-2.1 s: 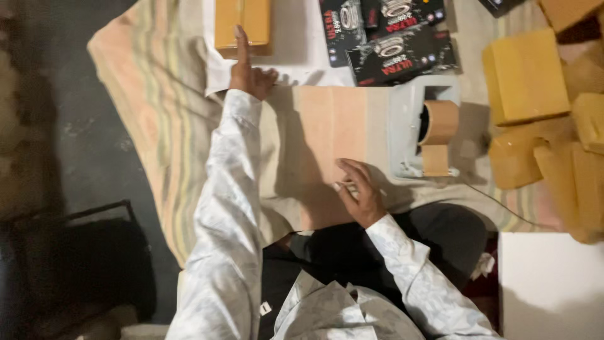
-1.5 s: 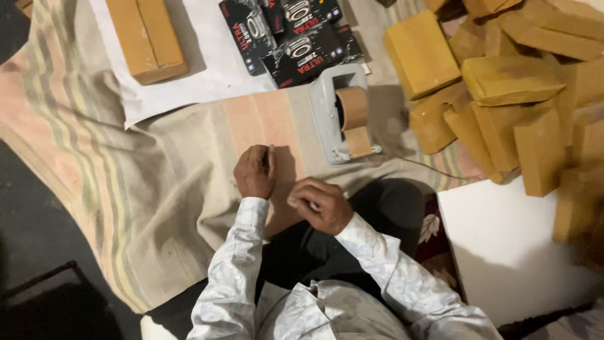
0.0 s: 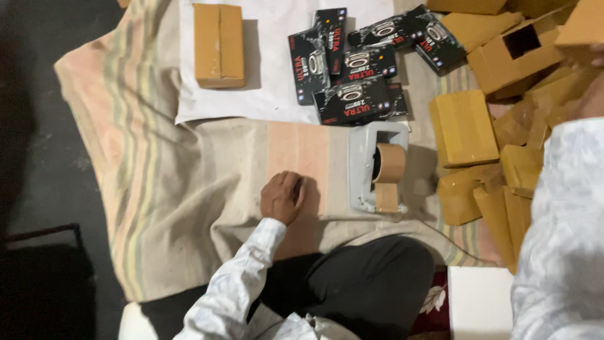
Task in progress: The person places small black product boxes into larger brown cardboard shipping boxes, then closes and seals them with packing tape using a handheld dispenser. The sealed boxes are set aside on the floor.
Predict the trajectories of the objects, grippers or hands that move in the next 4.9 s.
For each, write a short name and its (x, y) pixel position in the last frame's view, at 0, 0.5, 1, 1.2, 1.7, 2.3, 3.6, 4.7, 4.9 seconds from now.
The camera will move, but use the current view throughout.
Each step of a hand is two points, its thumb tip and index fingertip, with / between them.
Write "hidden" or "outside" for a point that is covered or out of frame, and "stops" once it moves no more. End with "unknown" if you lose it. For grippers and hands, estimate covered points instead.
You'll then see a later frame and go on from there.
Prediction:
brown cardboard shipping box: hidden (287, 179) (304, 176) (302, 175) (291, 171) (291, 171) (306, 160) (315, 157) (313, 156)
black ULTRA product box: (352, 100) (352, 100) (352, 100) (352, 100) (352, 100) (359, 87) (340, 180) (316, 155) (317, 158)
left hand: (301, 184)/(297, 183) (199, 174)/(223, 155) (244, 166)/(255, 163) (249, 161)/(252, 155) (235, 186)/(232, 163) (216, 186)/(227, 175) (343, 177)/(345, 178) (336, 195)/(336, 193) (325, 200)/(326, 198)

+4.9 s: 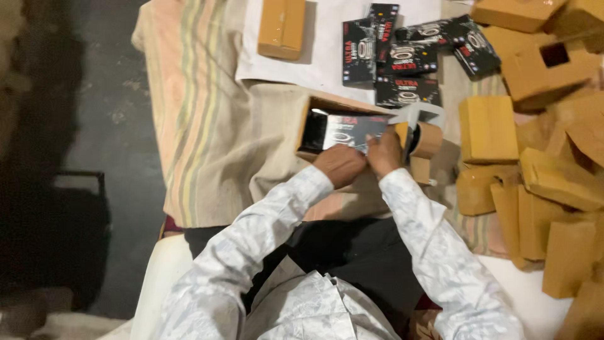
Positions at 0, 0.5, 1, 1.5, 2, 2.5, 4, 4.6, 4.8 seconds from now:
brown cardboard shipping box: (347, 132) (346, 138) (343, 131) (347, 136) (341, 135) (339, 128) (337, 139) stops
black ULTRA product box: (351, 133) (344, 138) (341, 132) (346, 135) (345, 131) (344, 126) (341, 146) stops
left hand: (354, 170)/(355, 169) (341, 171)/(347, 135) (336, 163)/(331, 145) (347, 171)/(353, 121) (340, 173)/(340, 125) (327, 159)/(337, 125) (319, 170)/(305, 160) (322, 175)/(318, 140) (323, 167)/(311, 131)
right hand: (368, 135)/(378, 133) (372, 141)/(382, 145) (386, 137)/(385, 136) (389, 132)/(383, 128) (382, 146)/(366, 141) (372, 163)/(382, 142) (362, 172)/(376, 153) (362, 158)/(366, 142) (362, 146)/(366, 144)

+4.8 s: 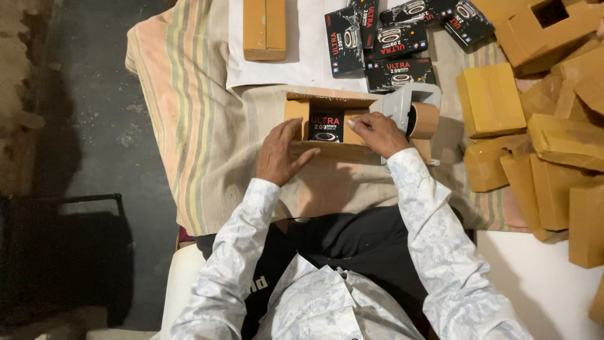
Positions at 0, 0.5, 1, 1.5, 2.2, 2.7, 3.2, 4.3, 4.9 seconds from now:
left hand: (316, 152)/(299, 119) (319, 130)/(293, 91) (331, 135)/(321, 104) (330, 130)/(321, 101) (331, 127)/(326, 100) (352, 154)/(352, 109) (363, 156)/(376, 115) (370, 153)/(398, 132) (371, 152)/(396, 131)
right hand: (352, 127)/(357, 125) (361, 144)/(374, 125) (345, 135)/(375, 107) (335, 129)/(357, 100) (338, 126)/(357, 99) (363, 154)/(368, 135) (422, 147)/(420, 155) (416, 146)/(415, 152) (420, 152)/(420, 158)

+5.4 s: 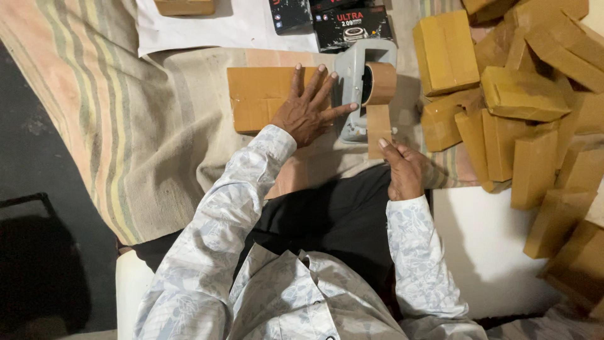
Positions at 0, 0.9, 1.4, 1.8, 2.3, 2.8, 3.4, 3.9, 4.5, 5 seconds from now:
strip of brown packing tape: (379, 144) (376, 147) (345, 163) (287, 97) (281, 91) (284, 103) (286, 102) stops
left hand: (332, 131)/(357, 106) (332, 131)/(358, 105) (326, 134)/(334, 78) (291, 134)/(240, 80) (284, 134)/(260, 79) (270, 111)/(274, 81) (272, 116)/(251, 77) (262, 117)/(273, 82) (250, 123)/(281, 90) (259, 148)/(285, 91)
right hand: (383, 143)/(382, 143) (372, 144)/(371, 150) (346, 161)/(348, 165) (288, 93)/(295, 106) (278, 86)/(295, 91) (282, 93)/(302, 106) (298, 85)/(301, 94) (304, 89)/(312, 89) (306, 91)/(310, 92) (304, 95)/(311, 95)

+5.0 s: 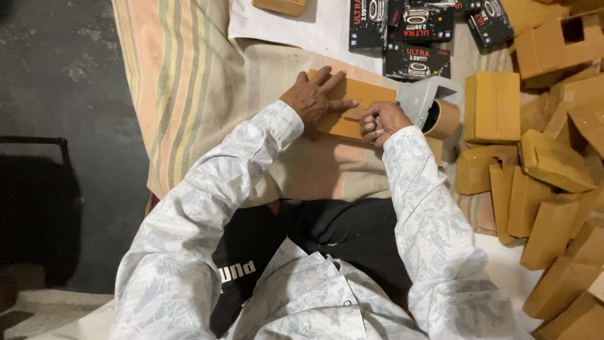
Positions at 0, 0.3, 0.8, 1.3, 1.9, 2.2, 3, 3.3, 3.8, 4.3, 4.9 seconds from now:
brown cardboard shipping box: (351, 106) (352, 106) (351, 107) (350, 107) (351, 108) (348, 112) (349, 107) (351, 105) (347, 110) (347, 114) (353, 120)
strip of brown packing tape: (354, 110) (359, 109) (367, 104) stops
left hand: (312, 148)/(356, 103) (315, 142)/(359, 101) (314, 142)/(363, 99) (315, 137)/(357, 94) (321, 140)/(341, 85) (342, 111)/(336, 83) (347, 59)/(325, 71) (330, 73)/(324, 63) (340, 82)/(310, 73) (351, 99)/(313, 76) (329, 77)/(306, 66)
right hand: (365, 112)/(373, 113) (371, 126)/(369, 125) (375, 145)/(381, 125) (361, 143)/(355, 124) (337, 104)/(365, 78) (342, 77)/(362, 58) (358, 91)/(370, 83) (344, 98)/(377, 86) (346, 93)/(372, 71) (348, 109)/(374, 83) (413, 96)/(401, 94)

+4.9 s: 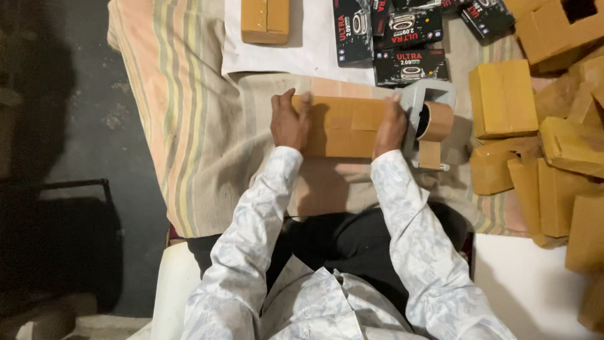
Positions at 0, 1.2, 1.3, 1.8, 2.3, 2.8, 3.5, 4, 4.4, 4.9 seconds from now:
brown cardboard shipping box: (343, 127) (330, 113) (330, 114) (334, 112) (340, 117) (327, 123) (341, 122) (335, 121) (334, 125) (339, 130)
left hand: (310, 93)/(291, 87) (313, 87)/(305, 84) (312, 89)/(304, 84) (311, 85)/(308, 76) (326, 81)/(315, 87) (311, 115)/(293, 130) (332, 137)/(307, 120) (343, 90)/(317, 78) (305, 112)/(288, 89) (310, 107)/(304, 88)
right hand: (397, 95)/(388, 95) (337, 94)/(350, 84) (323, 91)/(339, 77) (345, 86)/(354, 90) (356, 90)/(362, 89) (359, 109)/(369, 94) (351, 147)/(373, 123) (363, 134)/(365, 126) (351, 85)/(355, 90) (328, 118)/(356, 96)

